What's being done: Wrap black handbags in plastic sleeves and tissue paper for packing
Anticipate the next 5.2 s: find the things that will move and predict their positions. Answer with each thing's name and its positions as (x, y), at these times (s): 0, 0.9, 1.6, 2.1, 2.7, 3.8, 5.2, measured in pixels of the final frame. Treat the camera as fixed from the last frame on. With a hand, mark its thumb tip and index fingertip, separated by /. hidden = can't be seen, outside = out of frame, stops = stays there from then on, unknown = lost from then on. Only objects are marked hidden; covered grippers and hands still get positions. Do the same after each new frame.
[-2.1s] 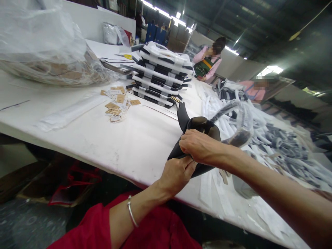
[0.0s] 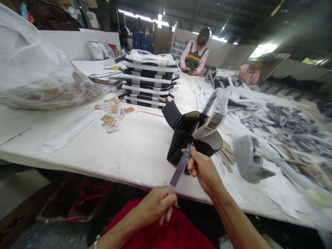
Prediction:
black handbag: (189, 138) (189, 142) (173, 135) (175, 137) (168, 137) (173, 139) (173, 139)
clear plastic strap sleeve: (179, 170) (171, 160) hidden hidden hidden hidden hidden
clear plastic strap sleeve: hidden hidden hidden hidden hidden (229, 164) (173, 186)
left hand: (177, 199)/(177, 209) (196, 191)/(187, 167) (163, 123)/(157, 117) unknown
right hand: (192, 148)/(183, 154) (203, 115)/(202, 120) (180, 150)/(184, 146) (175, 160)/(176, 147) (280, 187)/(276, 197) (235, 174)/(236, 180) (183, 168)/(181, 172)

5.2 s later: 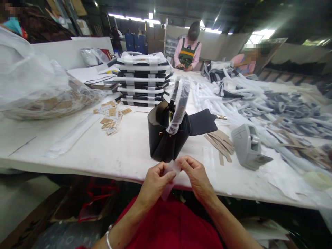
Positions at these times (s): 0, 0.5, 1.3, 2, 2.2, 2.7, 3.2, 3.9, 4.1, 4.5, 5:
black handbag: (168, 135) (168, 132) (166, 132) (167, 131) (167, 131) (169, 129) (167, 127) (164, 127) (165, 127) (165, 130) (165, 131)
clear plastic strap sleeve: (170, 177) (146, 180) (137, 195) (150, 186) (156, 181) (165, 151) (162, 154) (166, 138) (166, 139) (164, 156) (163, 162)
left hand: (175, 172)/(170, 176) (149, 174)/(148, 180) (142, 186)/(140, 195) (154, 174)/(154, 177) (157, 164)/(158, 168) (165, 138)/(164, 143) (162, 137)/(162, 142) (165, 147)/(168, 140) (166, 150)/(170, 142) (161, 166)/(163, 161) (159, 166)/(159, 164)
right hand: (178, 159)/(178, 164) (163, 158)/(165, 158) (162, 160)/(165, 159) (159, 158)/(163, 162) (169, 151)/(167, 157) (179, 142)/(176, 145) (167, 136)/(169, 146) (165, 135)/(168, 145) (165, 136)/(170, 145) (167, 133)/(169, 144) (169, 133)/(171, 145)

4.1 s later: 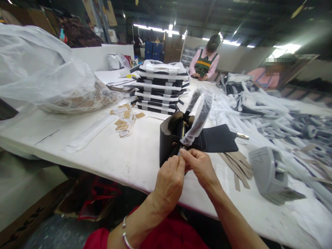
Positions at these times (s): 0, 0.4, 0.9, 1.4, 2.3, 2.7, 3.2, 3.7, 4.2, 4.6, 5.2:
clear plastic strap sleeve: (182, 152) (178, 170) (177, 178) (182, 158) (189, 158) (188, 157) (187, 154) (178, 158) (177, 157) (176, 173) (177, 172)
left hand: (181, 165)/(185, 156) (173, 181)/(176, 175) (173, 183)/(173, 179) (187, 155)/(184, 162) (189, 156)/(183, 158) (188, 156)/(182, 158) (188, 155)/(184, 161) (185, 155)/(182, 164) (179, 151)/(181, 161) (182, 155)/(183, 165) (183, 156)/(185, 167)
right hand: (181, 149)/(184, 160) (184, 147)/(184, 158) (185, 146)/(186, 160) (188, 146)/(188, 159) (296, 181)/(293, 186) (310, 194)/(312, 200) (271, 193)/(270, 200) (184, 151)/(192, 162) (184, 155)/(188, 162) (182, 156)/(186, 163) (187, 162)/(185, 165)

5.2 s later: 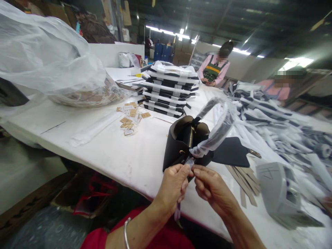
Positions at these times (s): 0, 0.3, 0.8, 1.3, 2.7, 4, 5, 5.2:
black handbag: (188, 145) (189, 145) (185, 144) (185, 142) (185, 145) (187, 165) (185, 157) (188, 158)
clear plastic strap sleeve: (184, 180) (183, 181) (183, 166) (184, 165) (183, 169) (238, 181) stops
left hand: (191, 163)/(191, 175) (190, 161)/(189, 172) (184, 165)/(187, 171) (183, 169)/(186, 172) (186, 171)/(186, 181) (202, 203)/(208, 184) (194, 174)/(195, 168) (203, 178)/(205, 163)
right hand: (194, 170)/(191, 173) (202, 171)/(190, 164) (195, 171)/(193, 163) (186, 164)/(178, 158) (185, 157)/(183, 166) (213, 167)/(209, 174) (225, 203)/(233, 187) (230, 205)/(232, 184)

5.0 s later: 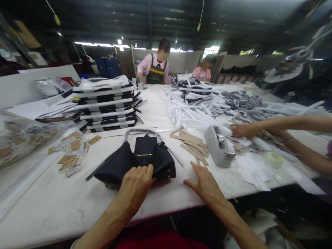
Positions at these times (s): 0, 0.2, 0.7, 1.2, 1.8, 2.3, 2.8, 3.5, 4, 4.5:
black handbag: (137, 165) (139, 164) (138, 163) (138, 166) (138, 165) (138, 165) (145, 163) (140, 168) stops
clear plastic strap sleeve: hidden hidden hidden (199, 173) (227, 174) (231, 146) hidden hidden hidden hidden
left hand: (149, 175)/(151, 169) (158, 174)/(157, 160) (149, 175)/(145, 156) (149, 174)/(145, 158) (148, 178)/(147, 160) (146, 177)/(145, 160) (135, 179)/(138, 160) (122, 188)/(122, 178) (125, 177)/(116, 175) (127, 183)/(133, 176)
right hand: (188, 181)/(190, 164) (190, 180)/(188, 162) (191, 177)/(187, 175) (192, 174)/(187, 176) (225, 164)/(224, 160) (235, 146)/(234, 144) (233, 157)/(231, 150) (153, 183)/(149, 175) (158, 173)/(159, 171) (156, 176)/(148, 172)

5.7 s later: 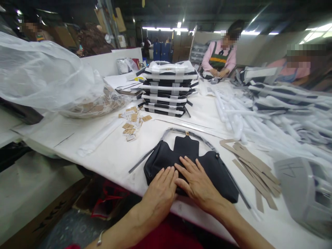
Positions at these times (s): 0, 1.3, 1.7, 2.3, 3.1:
black handbag: (188, 169) (182, 166) hidden hidden (177, 163)
left hand: (177, 188)/(178, 172) (181, 176)/(183, 161) unknown
right hand: (176, 181)/(174, 165) (192, 183)/(193, 161) (277, 211)/(263, 200) outside outside

